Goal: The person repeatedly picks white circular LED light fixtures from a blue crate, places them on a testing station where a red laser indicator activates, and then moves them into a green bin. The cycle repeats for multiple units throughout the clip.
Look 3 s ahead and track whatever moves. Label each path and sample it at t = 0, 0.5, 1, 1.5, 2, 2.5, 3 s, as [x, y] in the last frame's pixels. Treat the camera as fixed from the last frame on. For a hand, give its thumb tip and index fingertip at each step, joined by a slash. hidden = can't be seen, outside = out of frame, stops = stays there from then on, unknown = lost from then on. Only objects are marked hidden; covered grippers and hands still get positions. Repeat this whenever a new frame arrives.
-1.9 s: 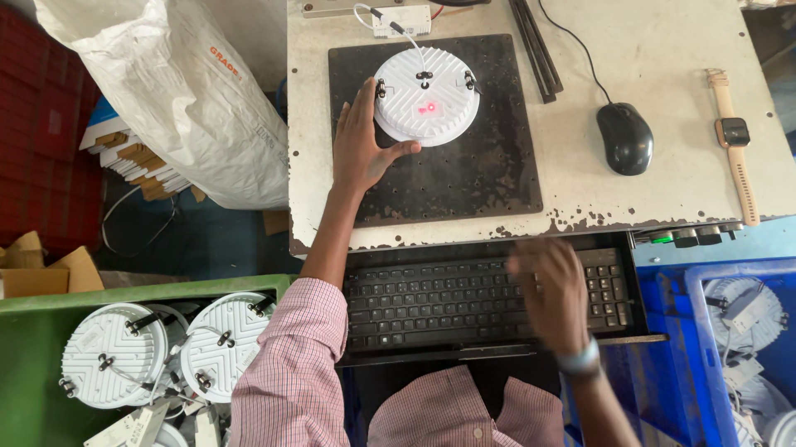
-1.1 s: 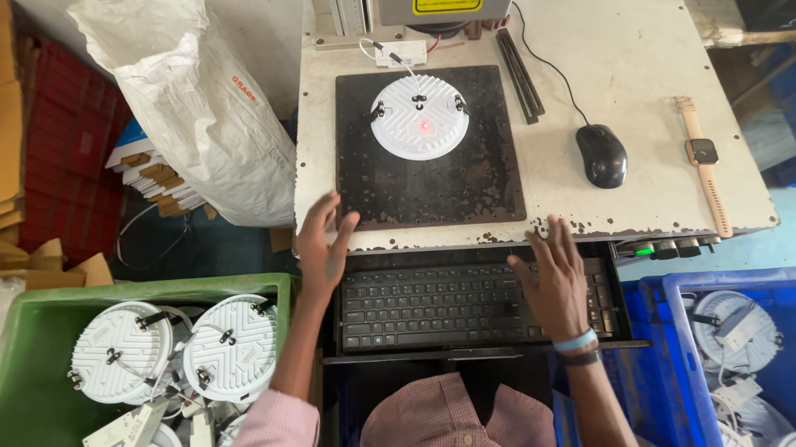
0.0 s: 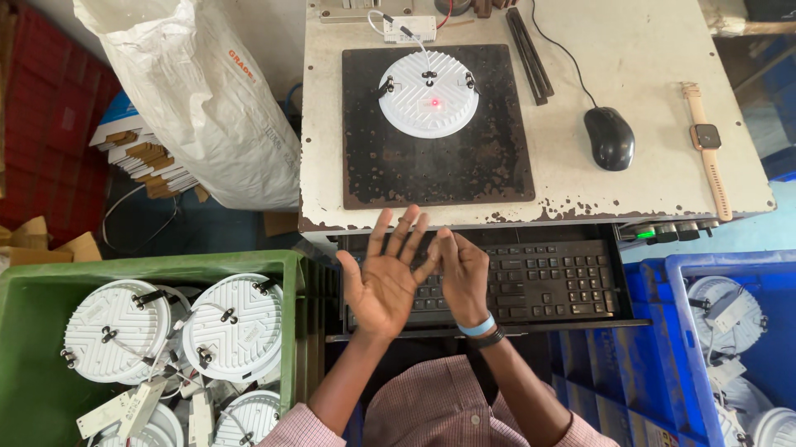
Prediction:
left hand: [337, 253]/[391, 211] [360, 259]/[411, 217] [359, 258]/[421, 217] [378, 260]/[444, 229] [395, 265]/[443, 233] [377, 249]/[446, 214] [449, 167]/[438, 132]
right hand: [435, 238]/[426, 245] [456, 230]/[439, 248] [452, 238]/[444, 259] [455, 245]/[452, 247] [431, 261]/[444, 233] [395, 239]/[426, 208] [506, 158]/[522, 143]

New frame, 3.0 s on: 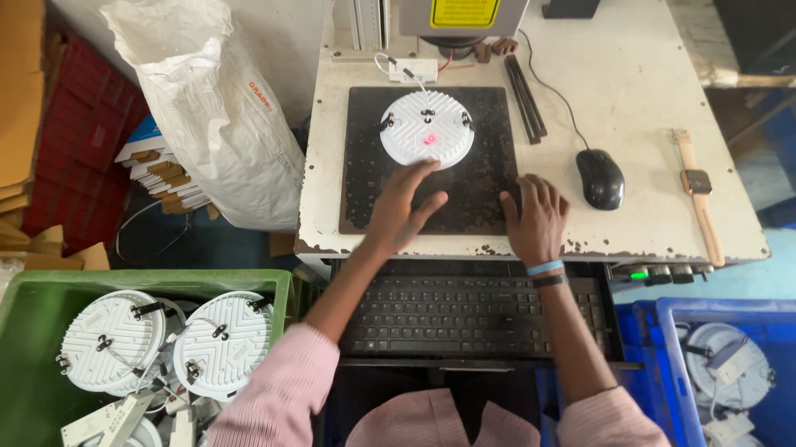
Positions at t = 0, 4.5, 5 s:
right hand: [504, 193]/[520, 179] outside outside

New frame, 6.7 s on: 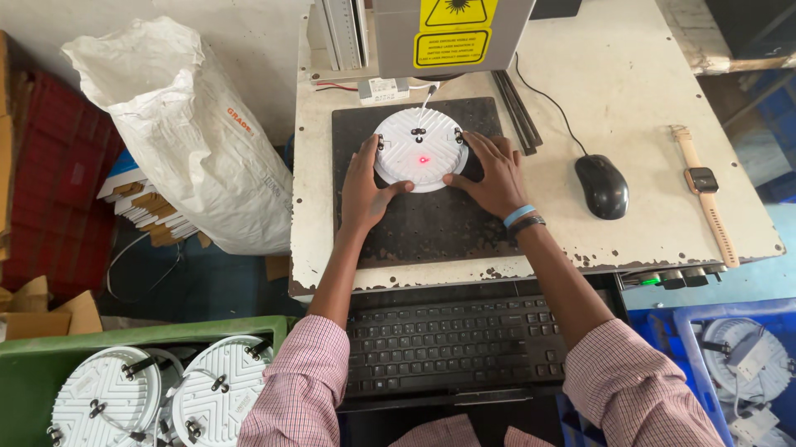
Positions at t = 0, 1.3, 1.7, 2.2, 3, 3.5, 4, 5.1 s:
left hand: [416, 188]/[372, 137] [415, 188]/[372, 135] [416, 188]/[372, 135] [414, 190]/[369, 135] [322, 213]/[291, 196] [321, 242]/[287, 226] stops
right hand: [445, 182]/[467, 134] [443, 181]/[466, 134] [442, 181]/[466, 134] [447, 181]/[469, 133] [509, 339]/[518, 329] [521, 218]/[531, 218] [530, 225]/[537, 227] [532, 226]/[537, 228]

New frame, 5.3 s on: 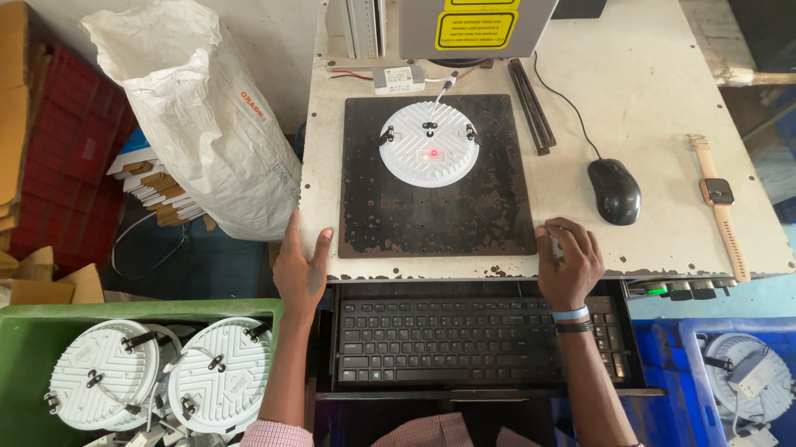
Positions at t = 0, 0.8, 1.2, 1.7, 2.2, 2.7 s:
white round LED fixture with driver: [429, 144] [429, 144] [429, 144] [429, 144] [429, 144] [429, 171]
left hand: [329, 231]/[295, 214] [330, 231]/[294, 214] [329, 232]/[294, 214] [329, 232]/[292, 214] [343, 220]/[319, 191] [465, 237]/[438, 194]

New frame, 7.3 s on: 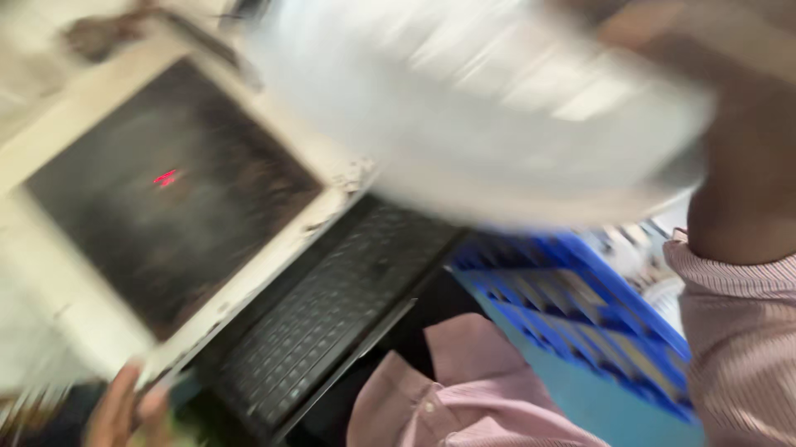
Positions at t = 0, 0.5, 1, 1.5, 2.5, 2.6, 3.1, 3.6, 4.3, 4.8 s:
white round LED fixture with driver: [485, 93] [232, 213] [192, 176] [171, 155] [171, 154] [170, 154] [169, 155] [161, 158] stops
left hand: [154, 365]/[126, 344] [225, 317]/[149, 287] [230, 212]/[126, 177] [190, 194]/[107, 172] [187, 193]/[103, 172] [187, 193]/[104, 172] [204, 201]/[100, 176] [128, 285]/[76, 288] [153, 332]/[133, 344] [155, 331]/[138, 343]
right hand: [603, 101]/[603, 56] [285, 210]/[248, 216] [248, 198]/[201, 133] [221, 178]/[192, 104] [220, 177]/[192, 102] [221, 177]/[194, 103] [341, 196]/[341, 188] [385, 263]/[390, 247] [313, 133]/[325, 132] [313, 130]/[325, 129]

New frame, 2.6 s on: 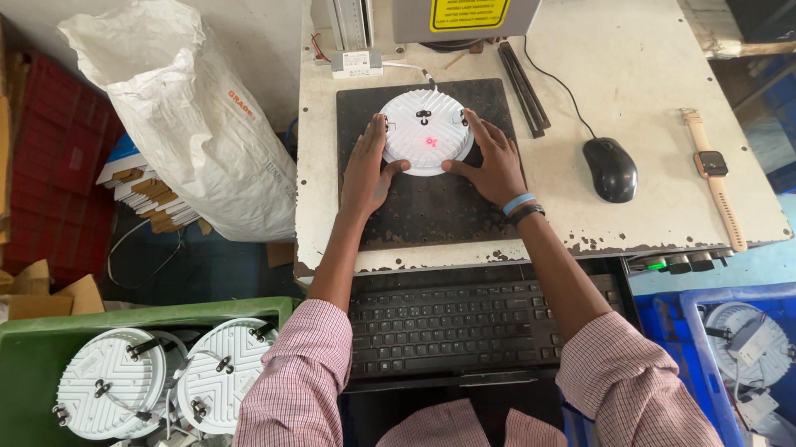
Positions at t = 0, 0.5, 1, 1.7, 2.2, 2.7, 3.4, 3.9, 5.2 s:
left hand: [409, 163]/[378, 115] [419, 177]/[372, 114] [344, 196]/[312, 172] [321, 236]/[292, 232] [324, 237]/[296, 234] [323, 236]/[296, 233] [323, 237]/[295, 232] [323, 235]/[295, 231] [347, 218]/[337, 204]
right hand: [442, 170]/[469, 111] [518, 248]/[520, 241] [512, 327]/[524, 317] [534, 188]/[540, 192] stops

